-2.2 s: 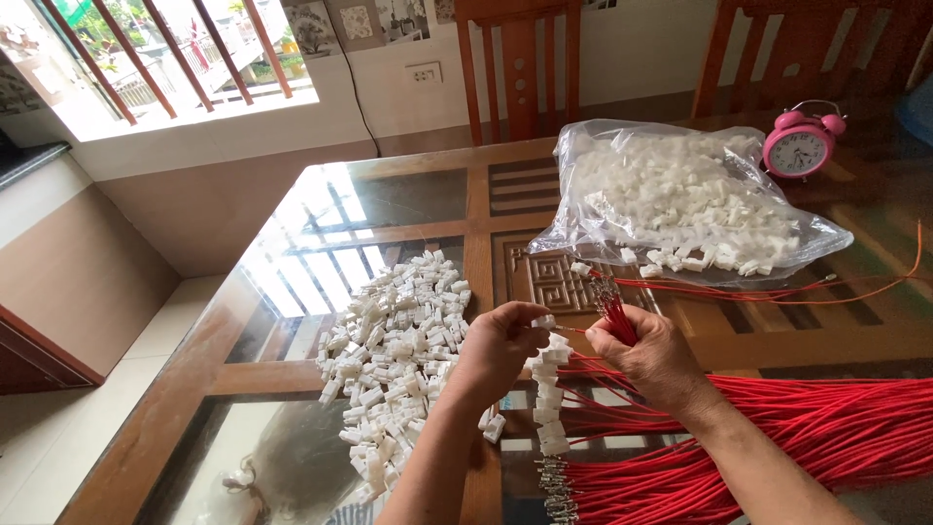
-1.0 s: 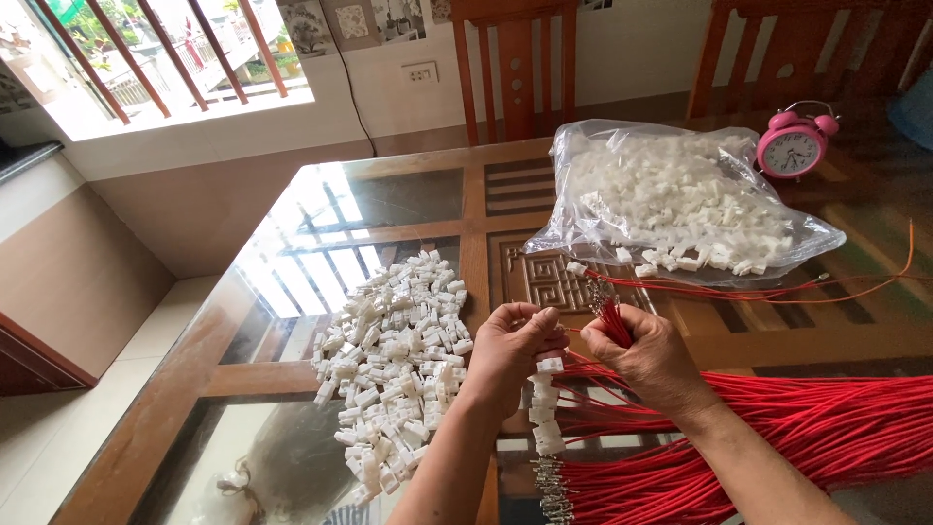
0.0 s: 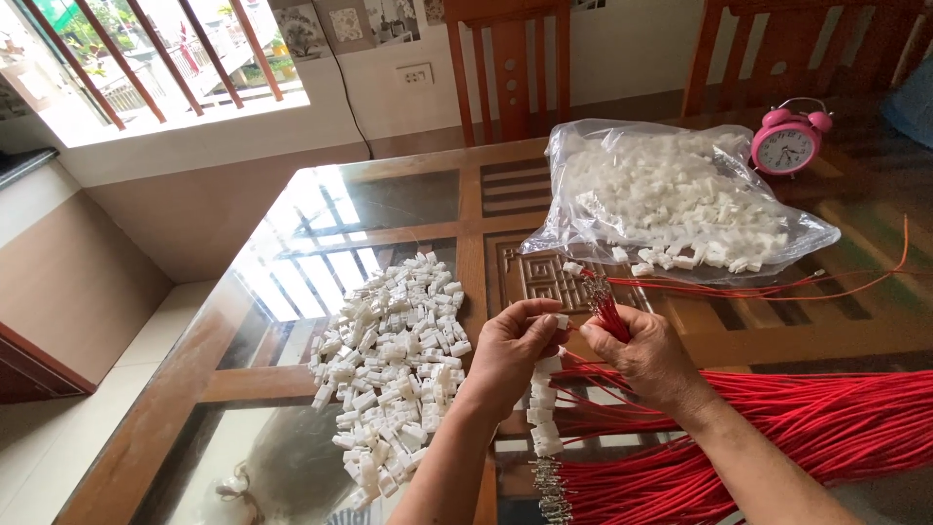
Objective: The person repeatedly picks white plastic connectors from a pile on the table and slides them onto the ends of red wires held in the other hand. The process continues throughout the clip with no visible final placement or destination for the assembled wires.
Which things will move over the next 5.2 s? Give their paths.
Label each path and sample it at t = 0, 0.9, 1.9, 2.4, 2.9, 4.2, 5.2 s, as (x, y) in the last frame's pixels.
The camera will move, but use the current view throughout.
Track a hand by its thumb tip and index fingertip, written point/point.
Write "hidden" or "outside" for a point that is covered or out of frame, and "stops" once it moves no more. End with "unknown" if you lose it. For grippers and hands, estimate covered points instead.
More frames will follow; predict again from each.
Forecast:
white plastic connector: (561, 321) (556, 344) hidden hidden hidden hidden hidden
white plastic connector: hidden hidden hidden (513, 390) hidden (550, 322) (554, 324)
left hand: (554, 317)/(560, 302) (557, 327)/(560, 316) (562, 324)/(570, 318) (515, 329)/(518, 316) (526, 400)/(502, 383) (538, 322)/(558, 314) (553, 333)/(568, 311)

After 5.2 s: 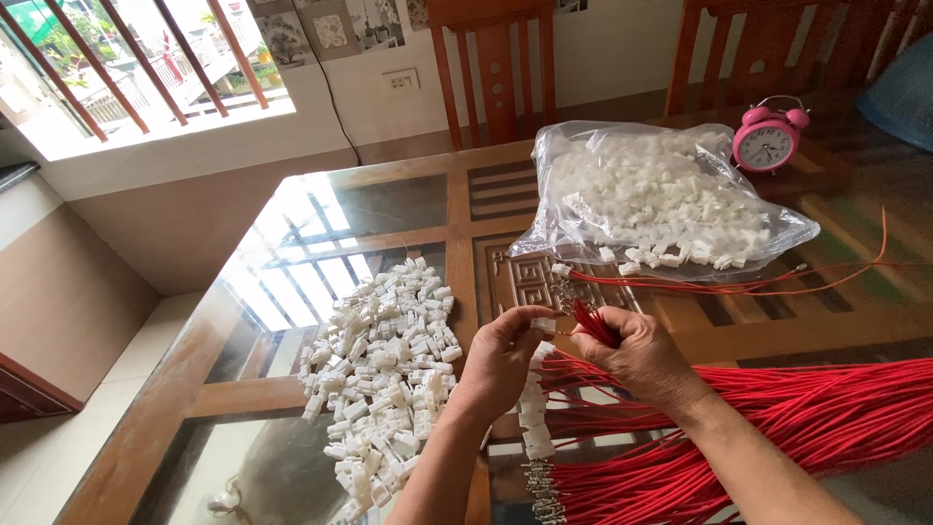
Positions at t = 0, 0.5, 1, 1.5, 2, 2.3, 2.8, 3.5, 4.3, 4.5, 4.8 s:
white plastic connector: (542, 325) (548, 328) (548, 331) (550, 333) (550, 332) (551, 335) (555, 335) (533, 339) (532, 342) (533, 340) hidden
left hand: (542, 334)/(556, 312) (548, 336)/(562, 320) (554, 335)/(557, 324) (555, 337)/(558, 327) (556, 338)/(561, 323) (559, 342)/(563, 327) (563, 342)/(566, 327) (567, 339)/(562, 320) (571, 331)/(569, 325) (571, 334)/(567, 318) (553, 326)/(556, 319)

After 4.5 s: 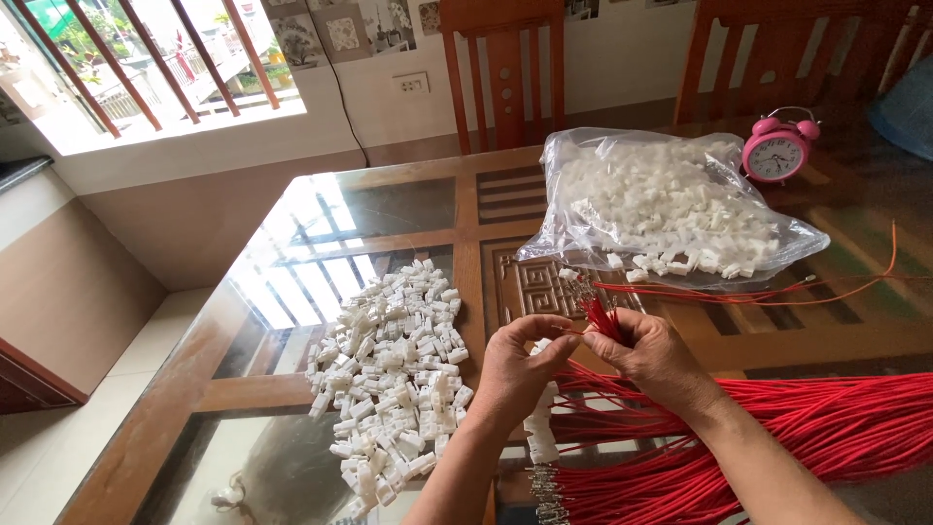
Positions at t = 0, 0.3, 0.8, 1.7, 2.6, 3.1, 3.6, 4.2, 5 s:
white plastic connector: hidden hidden hidden hidden (542, 314) (546, 321) (549, 328) stops
left hand: (579, 341)/(576, 325) (562, 333)/(564, 325) (485, 360)/(489, 342) (520, 377)/(510, 351) (532, 311)/(536, 306) (539, 319)/(541, 313) (542, 324)/(540, 321) stops

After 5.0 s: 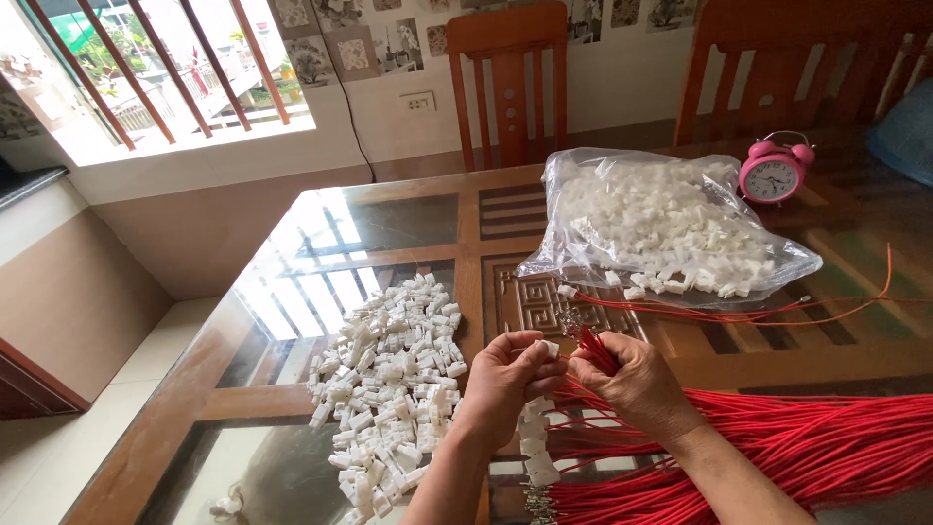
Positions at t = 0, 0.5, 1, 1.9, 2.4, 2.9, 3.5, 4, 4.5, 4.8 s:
white plastic connector: (550, 349) (547, 348) (548, 348) (551, 350) (552, 350) (557, 347) (539, 362) (551, 372) hidden hidden
left hand: (544, 344)/(540, 338) (543, 343)/(542, 342) (540, 343)/(540, 339) (546, 347)/(544, 345) (547, 348)/(545, 341) (556, 347)/(552, 336) (569, 354)/(567, 351) (553, 350)/(559, 349) (537, 338)/(540, 325) (454, 348)/(457, 338)
right hand: (573, 363)/(581, 374) (575, 360)/(599, 377) (573, 361)/(583, 372) (576, 363)/(581, 374) (577, 362)/(585, 374) (575, 354)/(578, 367) (570, 378)/(568, 360) (577, 357)/(585, 369) (578, 351)/(583, 357) (586, 353)/(591, 350)

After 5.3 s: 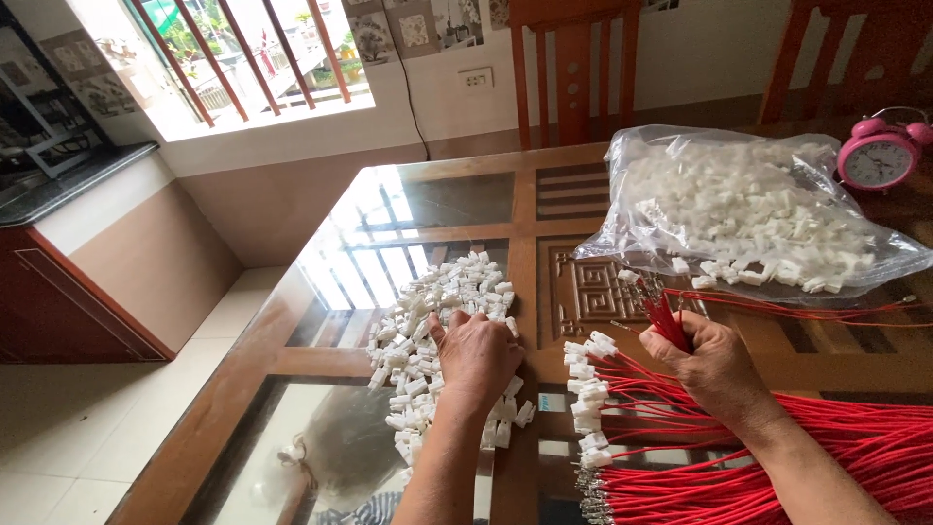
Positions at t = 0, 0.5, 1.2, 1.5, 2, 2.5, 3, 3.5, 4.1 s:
white plastic connector: hidden hidden (595, 320) (598, 324) (605, 330) (607, 332) (611, 334) stops
left hand: (511, 352)/(510, 350) (567, 300)/(572, 300) (586, 317)/(590, 307) (591, 327)/(595, 311) (597, 326)/(599, 316) (598, 329)/(601, 321) (605, 331)/(604, 325) stops
right hand: (645, 339)/(657, 352) (642, 337)/(647, 341) (639, 340)/(643, 352) (638, 341)/(644, 356) (639, 347)/(648, 359) (639, 347)/(640, 358) stops

